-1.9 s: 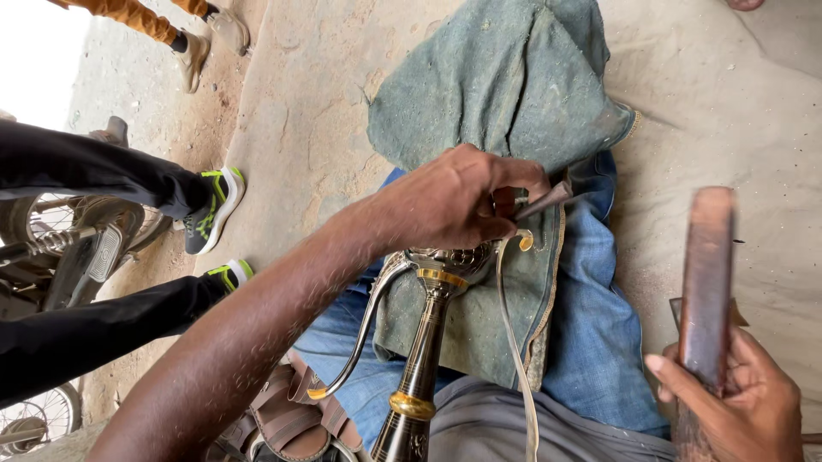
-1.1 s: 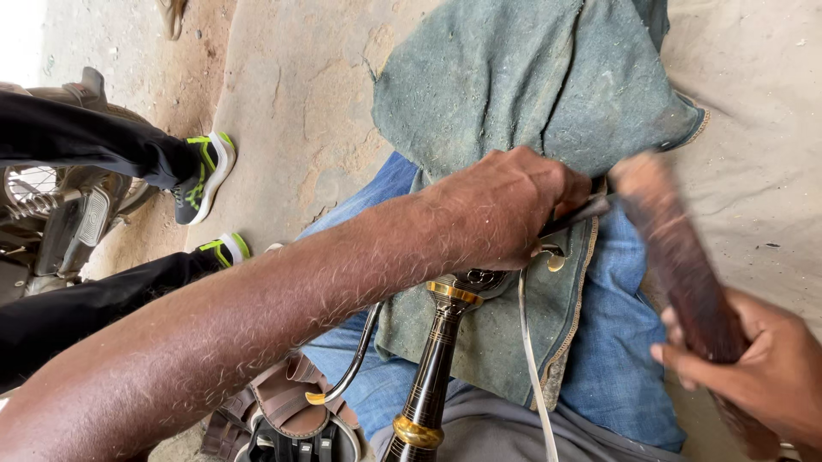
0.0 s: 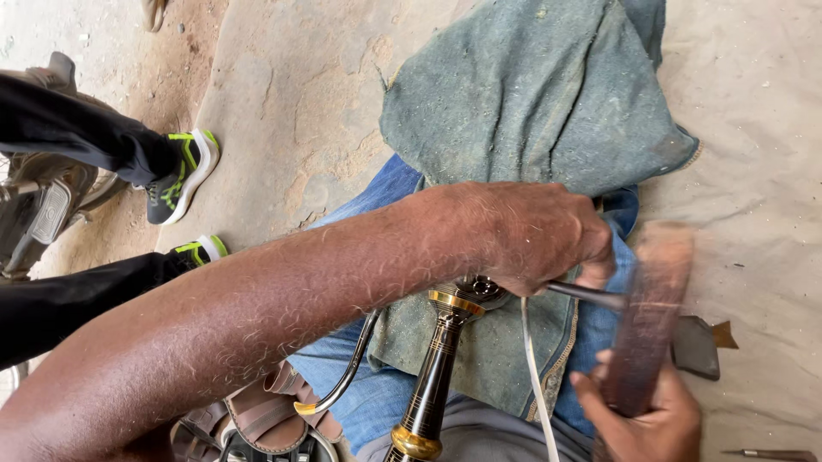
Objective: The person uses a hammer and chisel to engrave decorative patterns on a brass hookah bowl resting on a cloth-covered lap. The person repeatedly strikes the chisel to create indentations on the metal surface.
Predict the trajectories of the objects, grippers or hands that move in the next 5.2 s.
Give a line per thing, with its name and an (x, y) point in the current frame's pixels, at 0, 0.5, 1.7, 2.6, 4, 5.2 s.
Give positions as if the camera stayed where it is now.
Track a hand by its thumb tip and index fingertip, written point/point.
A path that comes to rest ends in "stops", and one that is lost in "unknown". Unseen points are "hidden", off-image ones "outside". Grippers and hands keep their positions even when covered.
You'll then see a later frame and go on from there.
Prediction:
dark wooden mallet stick: (642, 340) (717, 335) (720, 145) (734, 277) (700, 281) (564, 278)
small steel chisel: (581, 293) (568, 246) (521, 234) (565, 231) (540, 231) hidden
left hand: (551, 275)/(589, 282) (541, 270)/(582, 241) (525, 273)/(510, 235) (529, 258)/(561, 224) (511, 257)/(559, 214) (513, 274)/(523, 222)
right hand: (587, 378)/(611, 365) (643, 385)/(680, 343) (748, 222)/(767, 142) (690, 341)/(717, 305) (672, 362)/(702, 313) (647, 375)/(677, 341)

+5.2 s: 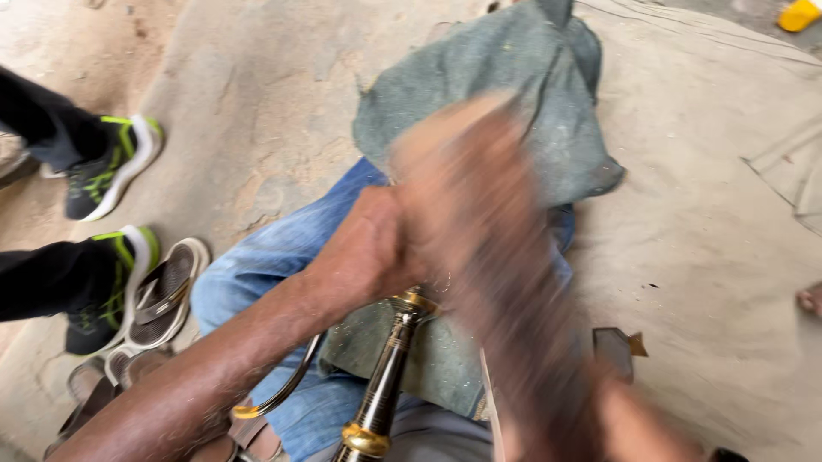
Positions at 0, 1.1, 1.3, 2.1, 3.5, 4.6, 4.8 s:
dark wooden mallet stick: (507, 276) (613, 190) (652, 92) (619, 237) (657, 211) (621, 77) (694, 157)
small steel chisel: hidden (441, 210) (434, 209) (475, 221) (410, 205) (379, 239) (380, 249)
left hand: (469, 253)/(481, 205) (440, 244)/(439, 201) (443, 247)/(433, 203) (450, 245)/(476, 208) (413, 245)/(408, 203) (404, 268)/(379, 236) (401, 277)/(377, 237)
right hand: (573, 359)/(596, 333) (648, 226)/(653, 200) (644, 212)/(652, 186) (618, 295)/(633, 270) (628, 300)/(652, 274) (609, 208)/(604, 177) (591, 210)/(586, 166)

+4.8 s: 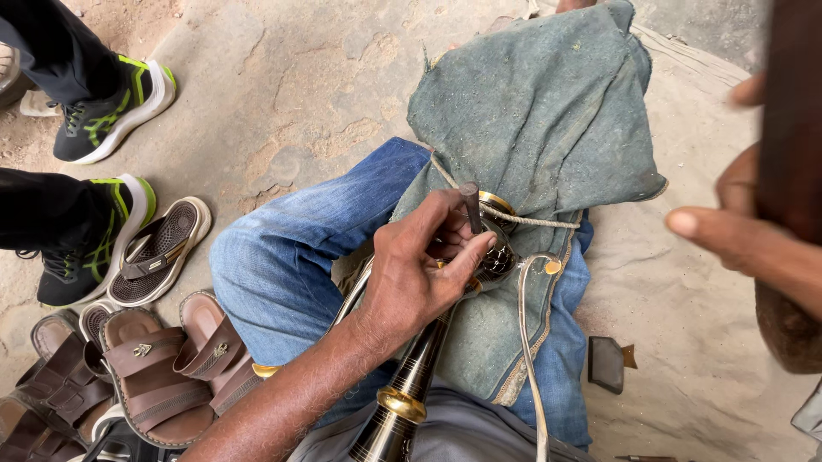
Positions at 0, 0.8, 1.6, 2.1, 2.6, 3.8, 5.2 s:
dark wooden mallet stick: (794, 160) (678, 280) (681, 385) (742, 233) (589, 192) (614, 231) (657, 359)
small steel chisel: (473, 212) (545, 233) (573, 274) (461, 223) (447, 229) (475, 248) (566, 306)
left hand: (491, 242)/(472, 199) (518, 260)/(550, 219) (534, 269)/(589, 271) (473, 257)/(458, 202) (464, 256)/(445, 217) (486, 275)/(473, 230) (537, 292)/(590, 295)
right hand: (674, 204)/(675, 162) (654, 343)/(676, 331) (586, 383)/(601, 386) (668, 334)/(695, 296) (682, 243)/(637, 170) (715, 293)/(677, 230) (627, 380)/(650, 378)

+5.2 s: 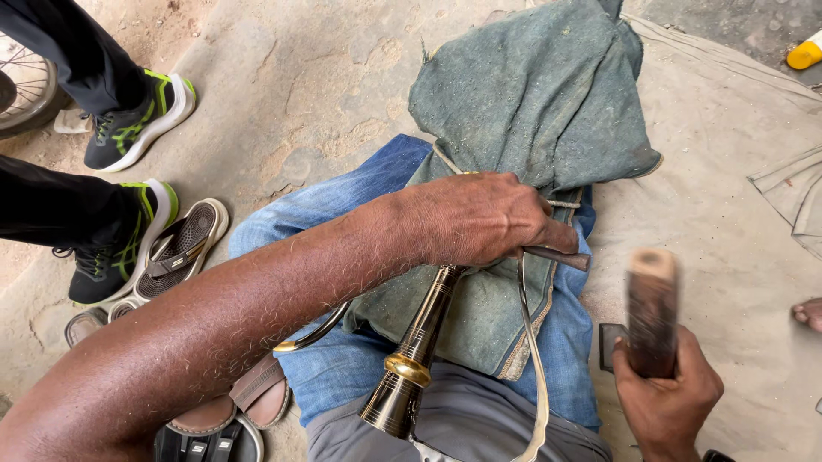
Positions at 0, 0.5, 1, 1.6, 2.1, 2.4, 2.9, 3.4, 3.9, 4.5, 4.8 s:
dark wooden mallet stick: (652, 317) (632, 302) (671, 257) (748, 250) (730, 336) (728, 381) (716, 306) (705, 253) (699, 257) (682, 211) (681, 173)
small steel chisel: (555, 255) (551, 245) (507, 221) (543, 229) (566, 263) (469, 122) (497, 157) (514, 158) (516, 178) (512, 188) (467, 160)
left hand: (528, 244)/(577, 244) (523, 233)/(573, 233) (509, 251)/(503, 219) (522, 253)/(545, 215) (534, 249)/(593, 254) (474, 159)/(471, 123) (484, 192)/(507, 130) (496, 189)/(529, 131) (511, 196)/(553, 151) (483, 200)/(518, 172) (463, 187)/(472, 137)
right hand: (624, 339)/(646, 335) (618, 341)/(641, 326) (720, 314)/(739, 282) (689, 309)/(717, 282) (635, 336)/(658, 333) (690, 352)/(712, 360) (659, 328)/(696, 290) (666, 236)/(704, 205) (625, 277)/(646, 267) (638, 274)/(664, 256) (734, 263)/(715, 244)

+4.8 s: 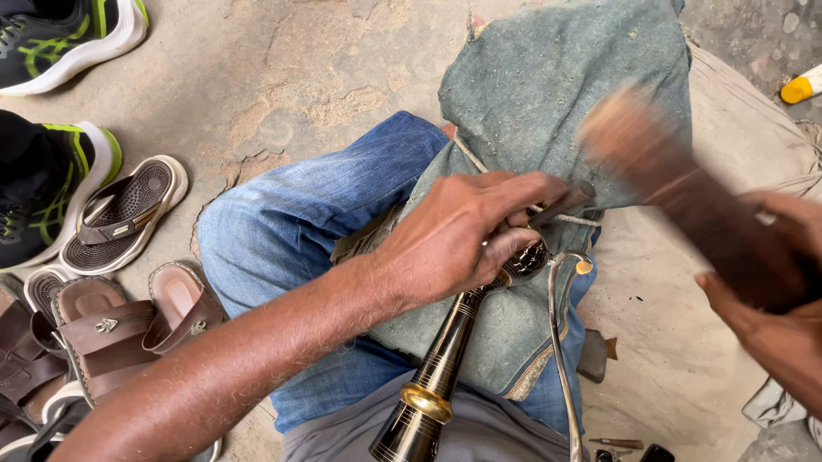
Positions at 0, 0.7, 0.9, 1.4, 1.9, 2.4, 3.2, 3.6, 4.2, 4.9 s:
dark wooden mallet stick: (700, 212) outside (808, 348) (670, 334) (766, 385) (701, 248) (768, 158) outside outside (772, 409)
small steel chisel: (555, 209) (563, 224) (589, 230) (596, 273) (594, 274) (564, 249) (520, 240) (554, 253) (583, 263) (601, 275)
left hand: (541, 237)/(571, 185) (543, 254)/(581, 196) (565, 260)/(616, 209) (563, 264)/(610, 263) (563, 285)/(622, 262) (552, 275)/(587, 234) (522, 269)/(521, 218) (552, 285)/(561, 235) (567, 291)/(590, 247) (577, 290)/(617, 278)
right hand: (738, 309)/(720, 287) (788, 275)/(796, 274) (751, 299)/(791, 290) (617, 369)/(645, 344) (653, 368)/(665, 382) (707, 329)/(743, 307) (752, 279)/(796, 255) (781, 322)/(811, 304) (733, 364)/(764, 324) (671, 387)/(687, 395)

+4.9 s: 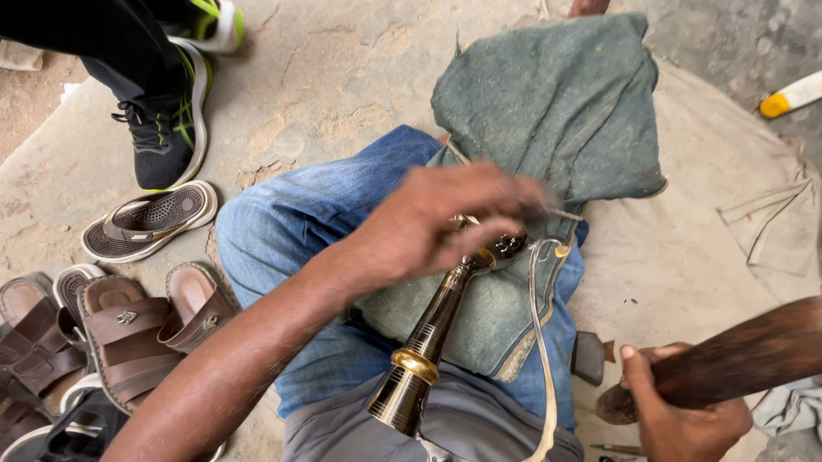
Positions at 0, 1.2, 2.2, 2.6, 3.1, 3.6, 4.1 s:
dark wooden mallet stick: (726, 363) (647, 323) (711, 330) (725, 319) (708, 337) (658, 325) (658, 190)
small steel chisel: (537, 208) (541, 227) (521, 209) (526, 200) (529, 238) (527, 201) (471, 185)
left hand: (521, 225)/(546, 206) (490, 235)/(552, 219) (492, 221)/(528, 196) (500, 226)/(538, 189) (499, 243)/(549, 220) (504, 224)/(540, 206) (477, 216)/(466, 163)
right hand: (636, 350)/(652, 358) (589, 349)/(620, 340) (624, 329)/(626, 333) (647, 335)/(672, 324) (616, 336)/(642, 334) (601, 326)/(618, 331) (690, 241)/(692, 179)

